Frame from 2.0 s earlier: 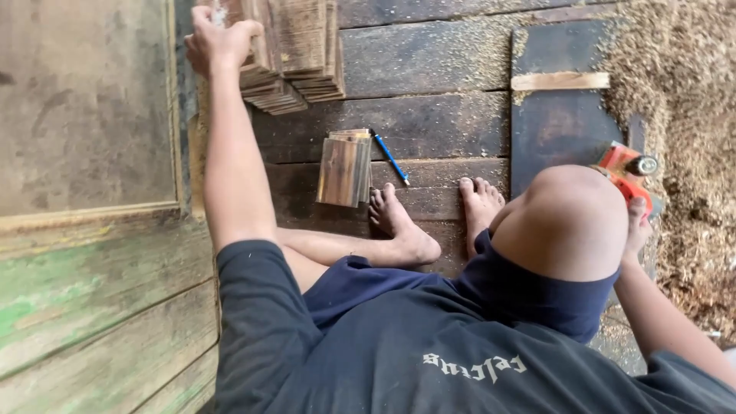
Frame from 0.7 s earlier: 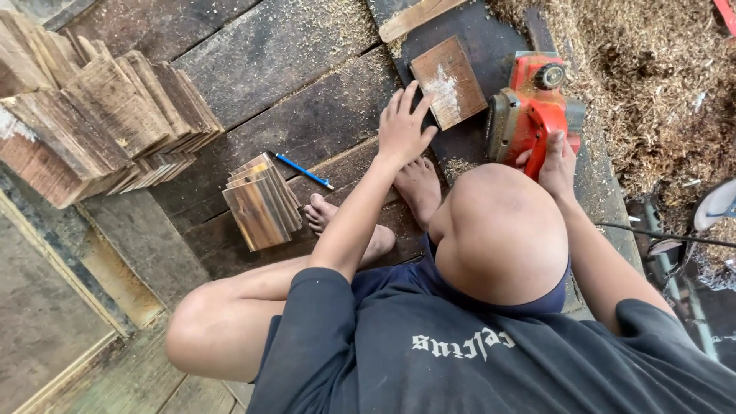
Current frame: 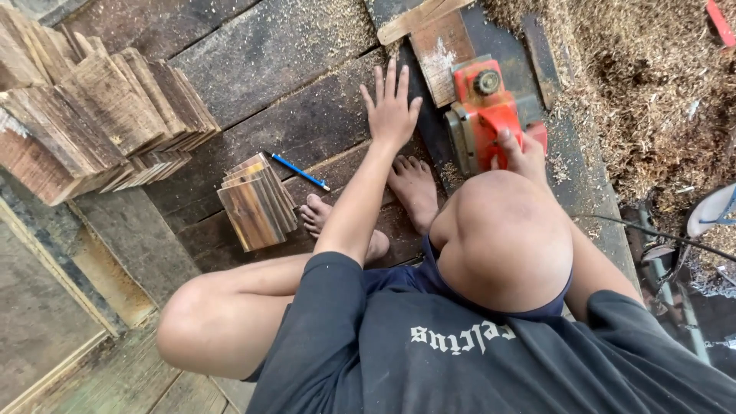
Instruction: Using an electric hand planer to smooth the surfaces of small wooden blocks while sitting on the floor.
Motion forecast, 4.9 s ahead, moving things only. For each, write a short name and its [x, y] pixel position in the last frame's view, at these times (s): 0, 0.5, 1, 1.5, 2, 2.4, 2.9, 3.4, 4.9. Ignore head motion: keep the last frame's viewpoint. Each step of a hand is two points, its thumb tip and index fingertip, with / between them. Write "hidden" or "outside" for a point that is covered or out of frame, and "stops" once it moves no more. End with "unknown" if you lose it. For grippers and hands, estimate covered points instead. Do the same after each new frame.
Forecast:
orange electric hand planer: [492, 122] [473, 76] [456, 29] [467, 118] [449, 86] [429, 34] [536, 100] [539, 126] [471, 71]
small wooden block: [444, 55] [444, 55] [444, 55] [444, 55] [444, 55] [444, 55] [444, 55] [483, 60] [426, 59]
left hand: [422, 96]/[405, 65] [432, 146]/[417, 118] [434, 145]/[419, 116] [431, 156]/[408, 115] [433, 153]/[407, 115] [430, 154]/[406, 116] [447, 120]/[434, 76] [440, 59]/[439, 47] [430, 146]/[419, 117]
right hand: [502, 132]/[500, 153] [480, 64]/[476, 95] outside/[462, 34] [473, 113]/[470, 135] [448, 77]/[446, 106] [428, 3]/[423, 41] [560, 101]/[533, 122] [553, 132]/[531, 143] [474, 61]/[466, 93]

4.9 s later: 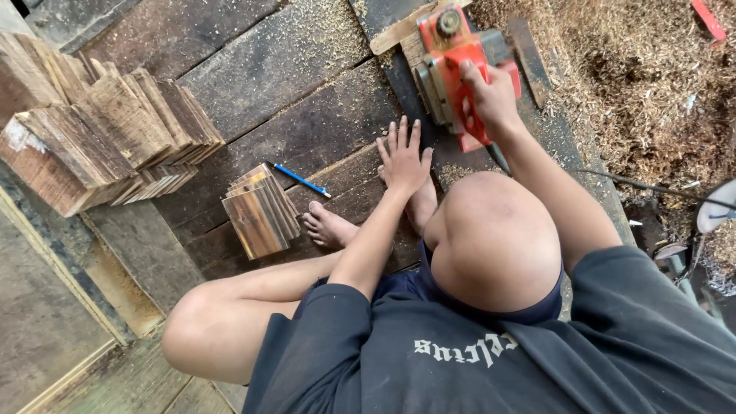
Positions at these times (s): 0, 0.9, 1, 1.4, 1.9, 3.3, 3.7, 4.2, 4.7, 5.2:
orange electric hand planer: [462, 71] [455, 83] [462, 107] [447, 92] [418, 35] [442, 27] [470, 73] [456, 115] [425, 49] [459, 43]
left hand: [429, 149]/[418, 121] [426, 150]/[410, 122] [428, 153]/[408, 123] [429, 153]/[413, 127] [426, 151]/[412, 129] [430, 113]/[419, 96] [390, 95]/[400, 72] [384, 87]/[401, 41] [399, 139]/[391, 106] [433, 118]/[413, 88]
right hand: [464, 61]/[459, 93] [464, 71]/[465, 111] [473, 101]/[472, 126] [452, 88]/[452, 109] outside/[407, 25] outside/[449, 37] [475, 64]/[468, 97] [455, 116]/[459, 141] [420, 33]/[423, 65] [469, 17]/[452, 33]

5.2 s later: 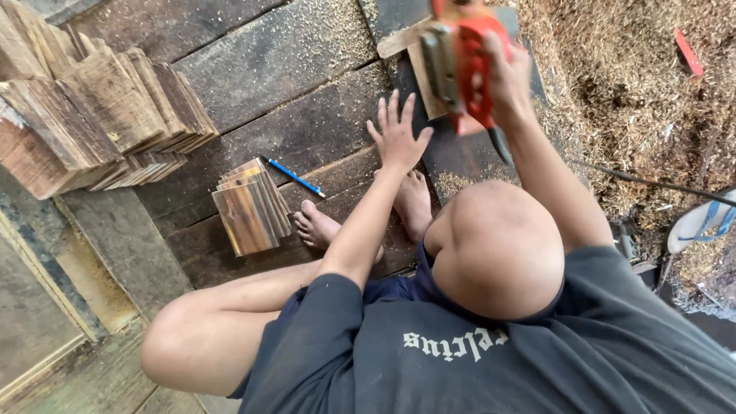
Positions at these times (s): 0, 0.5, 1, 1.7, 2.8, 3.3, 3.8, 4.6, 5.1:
orange electric hand planer: [467, 55] [527, 122] [530, 128] [530, 124] [485, 114] [463, 49] [474, 77] [443, 74] [441, 31]
small wooden block: [427, 83] [455, 58] [461, 58] [453, 90] [439, 54] stops
left hand: [431, 127]/[413, 96] [447, 80]/[435, 64] [432, 68]/[431, 57] [399, 53]/[457, 62] [424, 88]/[419, 62] [439, 119]/[417, 90] [383, 97]/[399, 65] [378, 100]/[378, 57] [393, 122]/[396, 94]
right hand: [479, 31]/[460, 45] [544, 122]/[528, 146] [538, 124]/[528, 147] [538, 124]/[526, 148] [491, 113]/[490, 140] [470, 11]/[463, 46] [489, 67]/[470, 96] [448, 62]/[442, 93] outside/[443, 27]

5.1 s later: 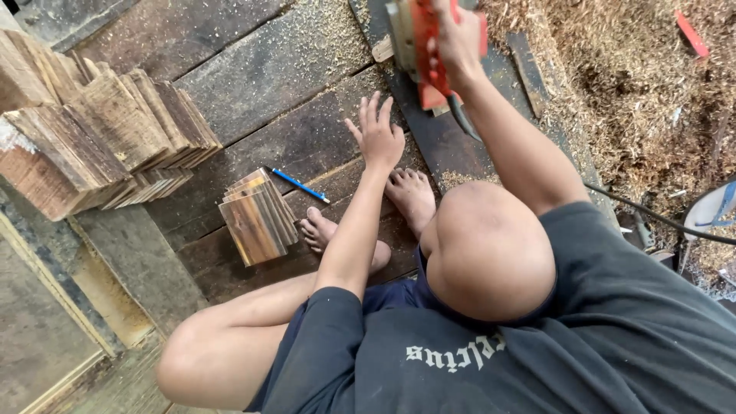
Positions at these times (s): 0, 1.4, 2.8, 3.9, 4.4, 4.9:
orange electric hand planer: [430, 37] [523, 118] [521, 112] [519, 127] [520, 123] [477, 134]
small wooden block: [439, 107] [408, 81] [253, 244] stops
small wooden block with white-painted corner: [38, 169] [38, 169] [12, 178] [433, 90] [422, 83] [422, 83]
left hand: [391, 128]/[392, 99] [406, 102]/[394, 101] [87, 160]/[16, 176] [418, 73]/[396, 90] [428, 134]/[410, 96] [424, 109]/[407, 73]
right hand: outside/[432, 32] [538, 118]/[530, 142] [537, 110]/[526, 122] [535, 129]/[516, 136] [532, 125]/[516, 136] [487, 146]/[487, 167]

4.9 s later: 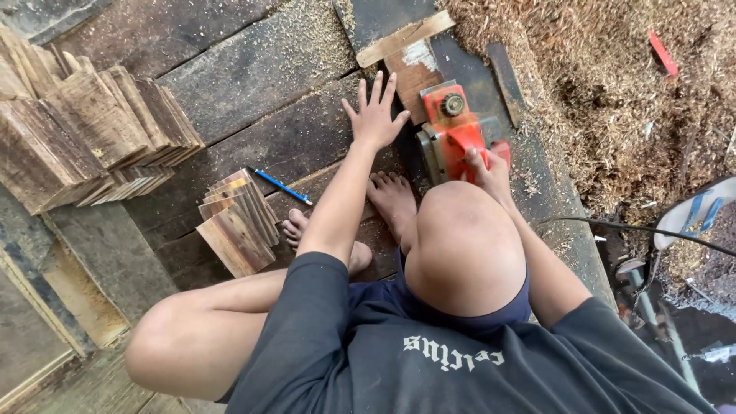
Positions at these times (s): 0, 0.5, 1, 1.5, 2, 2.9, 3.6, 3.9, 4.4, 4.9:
orange electric hand planer: [460, 138] [440, 91] [424, 51] [452, 130] [421, 63] [428, 136] [390, 48] [457, 103] [498, 140] [499, 141]
small wooden block with white-painted corner: [414, 76] [414, 76] [414, 76] [414, 76] [414, 76] [414, 76] [414, 76] [414, 76] [428, 64] [417, 70]
left hand: [410, 111]/[393, 74] [407, 136]/[399, 112] [399, 131]/[399, 115] [397, 105]/[393, 86] [400, 144]/[402, 121] [356, 101]/[386, 65] [391, 140]/[389, 115] [411, 133]/[399, 94] [414, 78]/[411, 63] [410, 115]/[401, 89]
right hand: [469, 149]/[470, 171] [446, 82]/[445, 123] [428, 22]/[424, 59] [459, 137]/[459, 159] [427, 42]/[423, 77] [436, 144]/[445, 168] [385, 14]/[388, 48] [466, 102]/[474, 107] [509, 148]/[498, 165] [507, 147]/[498, 162]

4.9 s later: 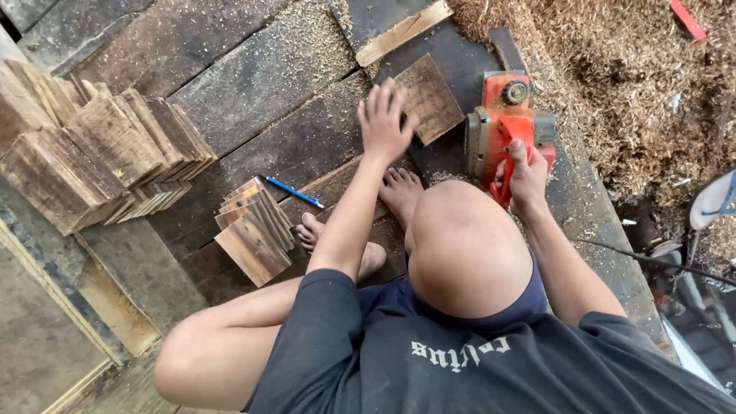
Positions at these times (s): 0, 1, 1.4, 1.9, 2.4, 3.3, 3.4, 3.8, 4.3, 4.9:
orange electric hand planer: [508, 131] [464, 127] [435, 78] [421, 44] [442, 141] [397, 45] [421, 72] [462, 120] [430, 56] [445, 86]
left hand: [415, 112]/[404, 86] [410, 102]/[397, 76] [414, 134]/[391, 106] [408, 127]/[394, 103] [368, 94]/[396, 56] [377, 127]/[376, 107] [376, 116]/[376, 93] [404, 109]/[378, 86] [411, 124]/[387, 102] [370, 109]/[374, 77]
right hand: [516, 137]/[509, 153] [470, 136]/[476, 168] [436, 74]/[437, 99] [417, 18]/[423, 50] [443, 149]/[449, 173] [392, 26]/[396, 59] [420, 61]/[415, 88] [468, 124]/[464, 147] [430, 40]/[424, 69] [453, 78]/[447, 108]

